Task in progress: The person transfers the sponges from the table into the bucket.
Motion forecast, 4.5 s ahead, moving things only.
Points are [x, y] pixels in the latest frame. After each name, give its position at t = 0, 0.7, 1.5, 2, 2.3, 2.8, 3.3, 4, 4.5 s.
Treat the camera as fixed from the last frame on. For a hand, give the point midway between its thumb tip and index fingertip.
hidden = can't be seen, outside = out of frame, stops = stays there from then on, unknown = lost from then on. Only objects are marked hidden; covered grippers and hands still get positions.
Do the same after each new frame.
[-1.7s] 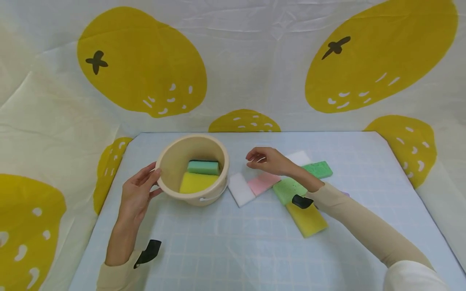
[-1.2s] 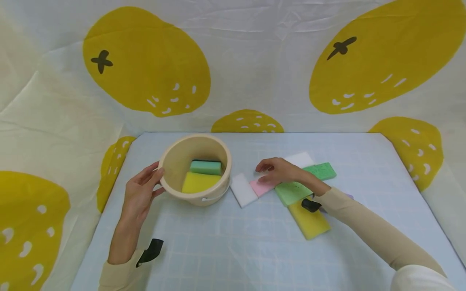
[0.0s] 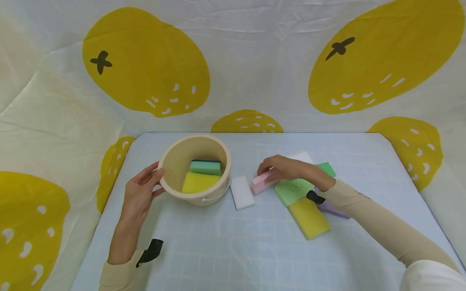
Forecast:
pink sponge: [265, 182] [264, 170] [250, 157] [227, 152] [215, 152] [203, 157] [194, 167] [191, 179] [196, 183]
right hand: [262, 180] [264, 167] [252, 151] [232, 146] [218, 145] [205, 149] [194, 161] [190, 175] [194, 179]

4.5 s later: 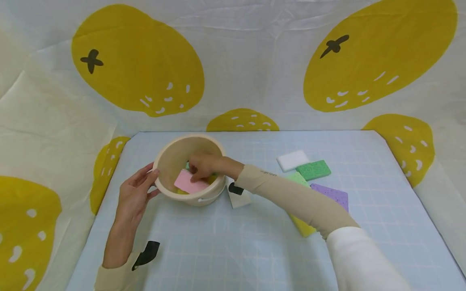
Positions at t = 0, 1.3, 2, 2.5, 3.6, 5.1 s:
white sponge: [239, 194] [239, 194] [239, 194] [239, 194] [239, 192] [256, 169]
right hand: [189, 179] [207, 150] [230, 147] [239, 159] [239, 185] [259, 159]

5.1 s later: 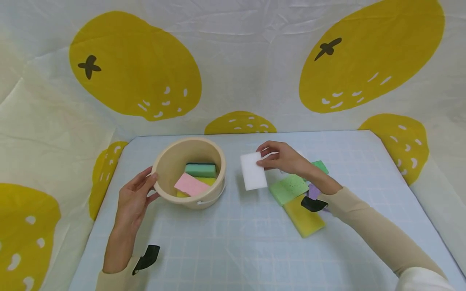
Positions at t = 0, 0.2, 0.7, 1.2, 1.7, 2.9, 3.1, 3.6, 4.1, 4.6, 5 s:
white sponge: [253, 171] [252, 167] [244, 157] [226, 153] [202, 161] [190, 181] stops
right hand: [257, 160] [257, 156] [249, 145] [230, 138] [204, 147] [185, 171] [185, 168] [193, 160] [206, 156] [226, 152] [242, 152]

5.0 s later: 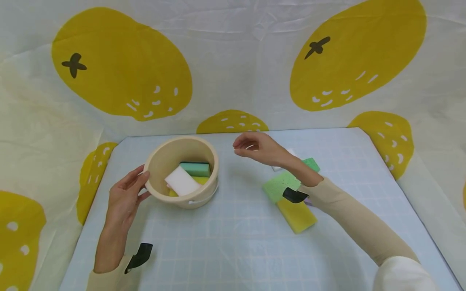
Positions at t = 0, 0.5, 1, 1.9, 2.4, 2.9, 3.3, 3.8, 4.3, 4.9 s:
light green sponge: [281, 186] [281, 186] [281, 186] [281, 186] [278, 186] [276, 183] [269, 174] [261, 167] [251, 158] [232, 149]
right hand: [234, 151] [253, 155] [263, 164] [270, 183] [270, 186] [271, 180] [270, 170] [266, 160] [259, 149] [240, 139]

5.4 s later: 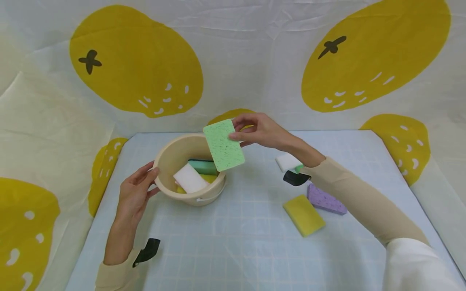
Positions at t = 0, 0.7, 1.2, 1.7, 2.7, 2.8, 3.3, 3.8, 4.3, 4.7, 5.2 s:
light green sponge: [224, 145] [205, 147] [200, 153] [202, 159] stops
right hand: [230, 134] [207, 136] [199, 144] [196, 152] [201, 151] [202, 151] [217, 146] [235, 144] [253, 145] [267, 146] [278, 148]

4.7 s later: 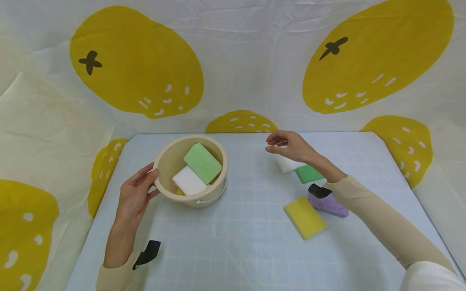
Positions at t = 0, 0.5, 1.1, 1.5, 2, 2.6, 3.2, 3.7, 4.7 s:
white sponge: [291, 163] [291, 163] [291, 163] [289, 161] [288, 162] [279, 161] [270, 155] [260, 152] [223, 146]
right hand: [267, 147] [278, 150] [287, 157] [287, 160] [287, 158] [283, 153] [278, 145] [268, 140] [229, 136]

